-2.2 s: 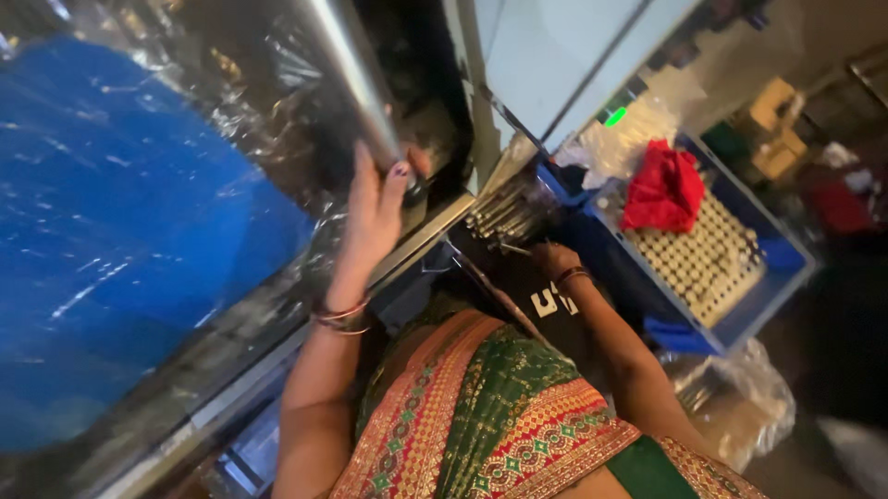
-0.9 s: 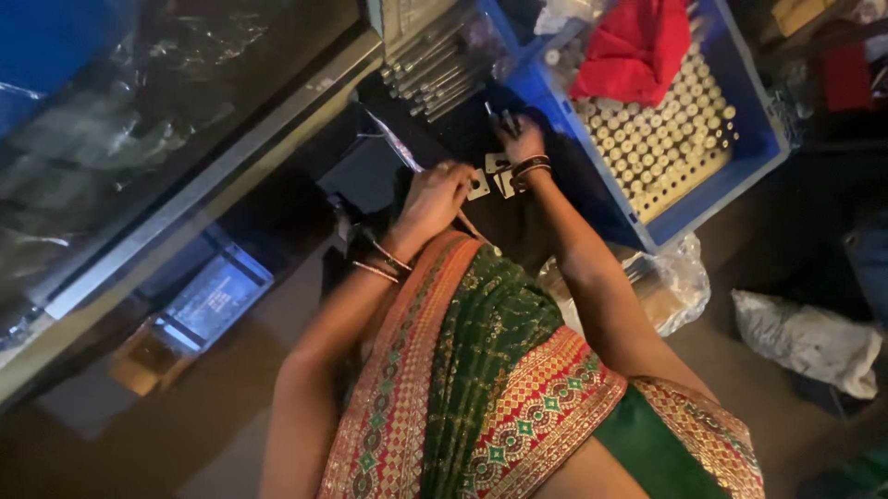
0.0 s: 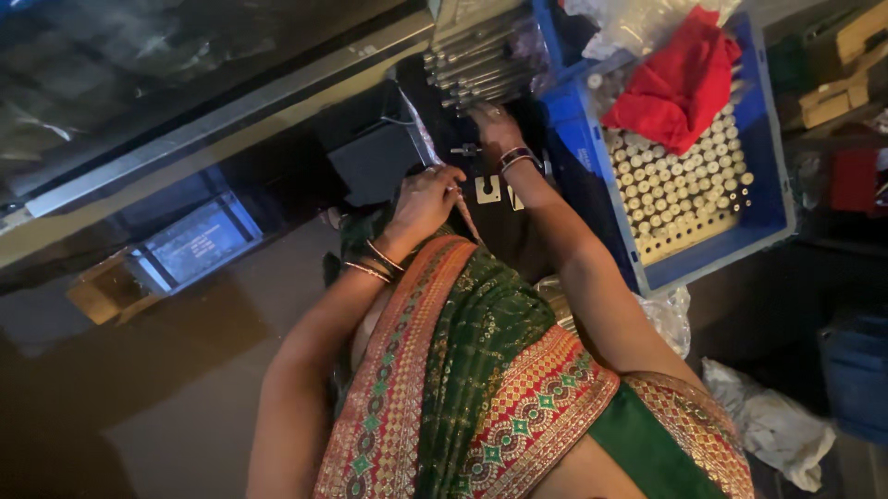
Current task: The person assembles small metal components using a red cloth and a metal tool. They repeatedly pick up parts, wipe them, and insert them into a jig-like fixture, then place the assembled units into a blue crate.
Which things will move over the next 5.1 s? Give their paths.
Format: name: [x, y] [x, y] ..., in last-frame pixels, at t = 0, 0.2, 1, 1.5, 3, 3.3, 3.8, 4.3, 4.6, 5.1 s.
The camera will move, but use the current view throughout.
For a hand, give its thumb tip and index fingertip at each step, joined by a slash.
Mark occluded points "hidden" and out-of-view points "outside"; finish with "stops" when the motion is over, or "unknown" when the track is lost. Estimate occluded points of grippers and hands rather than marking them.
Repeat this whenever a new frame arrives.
shiny steel rod: hidden hidden [510, 144] [510, 144] [500, 141] [503, 138] [467, 187] [491, 164] [488, 164] [479, 179]
U-shaped metal gauge plate: [487, 190] [487, 190] [487, 190] [487, 190] [487, 190] [487, 190] [479, 189] [470, 188] [460, 176] [459, 181]
small metal pin gauge: hidden hidden [460, 183] [504, 155] hidden hidden hidden hidden hidden hidden
left hand: [457, 189]/[460, 178] [451, 188]/[453, 177] [474, 196]/[446, 175] [379, 106]/[362, 128] [419, 137]/[435, 147] [446, 125]/[461, 125] [444, 154]/[451, 149] [463, 171]/[460, 180] [462, 168]/[470, 171] [459, 163]/[473, 177]
right hand: [486, 120]/[476, 109] [478, 128]/[469, 113] [477, 187]/[470, 175] [513, 159]/[515, 150] [501, 148]/[502, 132] [511, 151]/[518, 129] [465, 195]/[481, 193] [490, 174]/[482, 180] [479, 183]/[479, 166] [453, 197]/[468, 162]

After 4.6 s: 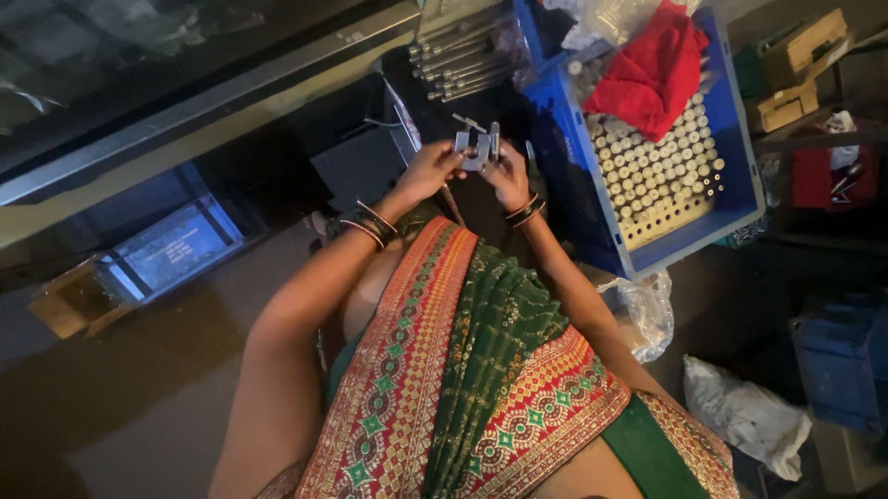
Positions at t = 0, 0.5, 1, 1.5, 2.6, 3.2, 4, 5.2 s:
shiny steel rod: [494, 144] [490, 155] [486, 146] [482, 151] [495, 133] [467, 164] [510, 157] [496, 130]
U-shaped metal gauge plate: [472, 152] [474, 153] [461, 155] [458, 153] [445, 147] [451, 162] [411, 151] hidden
notched metal gauge plate: [501, 164] [501, 164] [501, 164] [501, 164] [501, 164] [500, 164] [500, 164] [479, 164]
left hand: [464, 153]/[471, 157] [462, 147]/[475, 162] [453, 140]/[462, 152] [450, 133]/[459, 155] [440, 124]/[450, 146] [450, 134]/[459, 152] [411, 126]/[412, 142] [460, 149]/[460, 148]
right hand: [482, 166]/[481, 150] [460, 177]/[473, 144] [481, 155]/[484, 143] [486, 150]/[485, 143] [496, 144]/[497, 133] [475, 166]/[470, 165] [503, 181]/[515, 165] [487, 150]/[501, 145]

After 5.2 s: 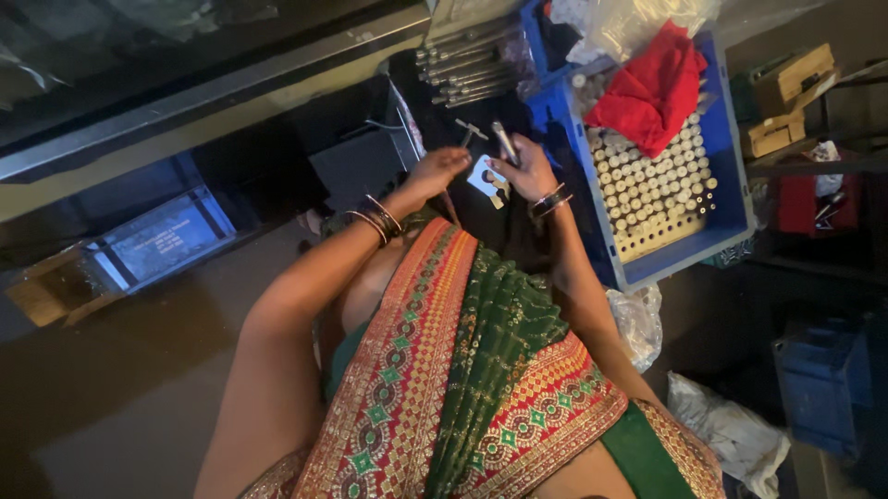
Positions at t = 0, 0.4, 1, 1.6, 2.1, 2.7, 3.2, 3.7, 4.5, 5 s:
shiny steel rod: [505, 143] [507, 118] [489, 142] [521, 146] [508, 179] [498, 152] [479, 149] [476, 145] [546, 142] [500, 163]
notched metal gauge plate: [486, 175] [476, 145] [484, 155] [445, 152] [438, 175] hidden hidden hidden hidden hidden
notched metal gauge plate: [497, 201] [497, 201] [497, 201] [497, 201] [500, 192] [476, 183] [458, 151] [458, 151] [463, 155] [454, 164]
left hand: [467, 159]/[466, 159] [465, 154]/[467, 163] [471, 155]/[475, 167] [433, 124]/[454, 143] [441, 140]/[444, 158] [462, 167]/[465, 167] [443, 137]/[451, 154] [446, 135]/[456, 153] [450, 136]/[460, 155] [446, 137]/[456, 163]
right hand: [493, 162]/[507, 158] [484, 148]/[497, 113] [467, 176]/[490, 126] [503, 165]/[519, 155] [494, 194]/[514, 181] [479, 174]/[493, 166] [488, 157]/[485, 141] [484, 153]/[482, 138] [508, 144]/[523, 159] [497, 175]/[505, 169]

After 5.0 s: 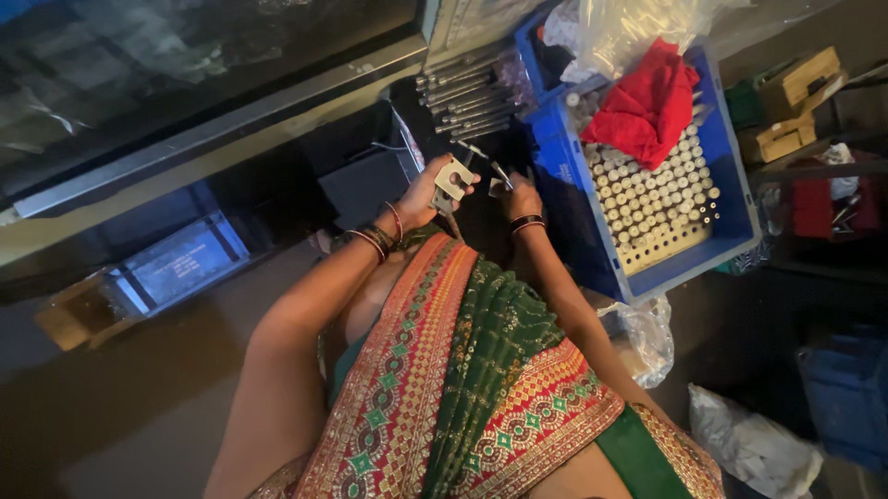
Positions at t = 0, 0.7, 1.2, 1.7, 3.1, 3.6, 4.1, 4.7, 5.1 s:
shiny steel rod: [502, 176] [508, 182] [500, 164] [523, 154] [488, 158] [489, 170] [493, 199] [498, 190] [501, 198]
notched metal gauge plate: [454, 177] [452, 203] hidden hidden [449, 215] [452, 214] hidden hidden hidden
small slotted metal gauge plate: [497, 187] [499, 197] [483, 195] [472, 166] [480, 169] [479, 168] [471, 194] [475, 203] [478, 212]
left hand: [447, 153]/[458, 178] [459, 182]/[465, 177] [473, 181]/[473, 196] [465, 176]/[465, 182] [467, 177]/[480, 186] [468, 176]/[484, 189] [470, 177]/[471, 191] [473, 184]/[477, 202] [488, 188]/[493, 202]
right hand: [500, 188]/[508, 182] [499, 197]/[511, 191] [490, 193]/[500, 183] [504, 176]/[519, 169] [463, 183]/[484, 154] [468, 176]/[478, 174] [478, 202]/[479, 203] [485, 195]/[480, 189] [490, 196]/[486, 197]

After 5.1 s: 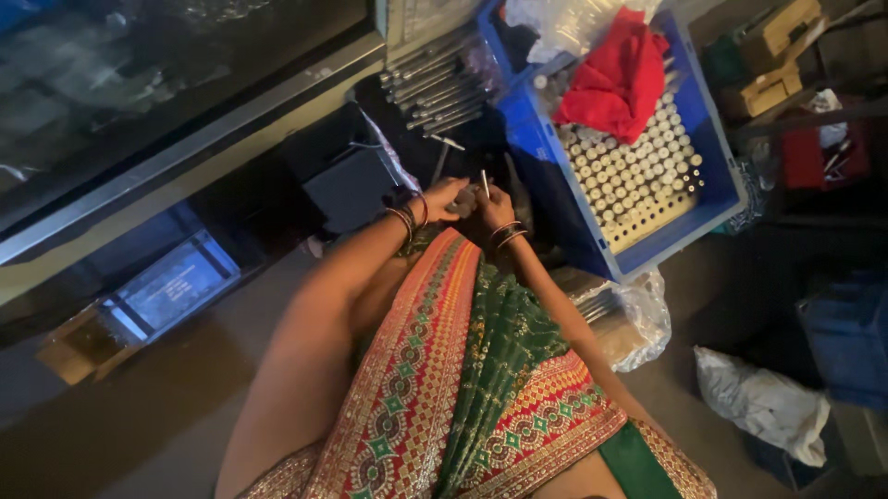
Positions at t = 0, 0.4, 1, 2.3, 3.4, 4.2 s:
shiny steel rod: [486, 186] [511, 171] [673, 198] [728, 201] hidden hidden
small slotted metal gauge plate: [463, 202] [487, 188] hidden [528, 196] hidden hidden
left hand: [472, 176]/[479, 190] [494, 166]/[489, 168] [622, 209]/[635, 175] [599, 225]/[625, 198] [477, 191]/[484, 163] outside
right hand: [474, 185]/[471, 185] [511, 187]/[515, 167] [698, 201]/[708, 200] [715, 201]/[728, 194] [481, 197]/[488, 177] [176, 39]/outside

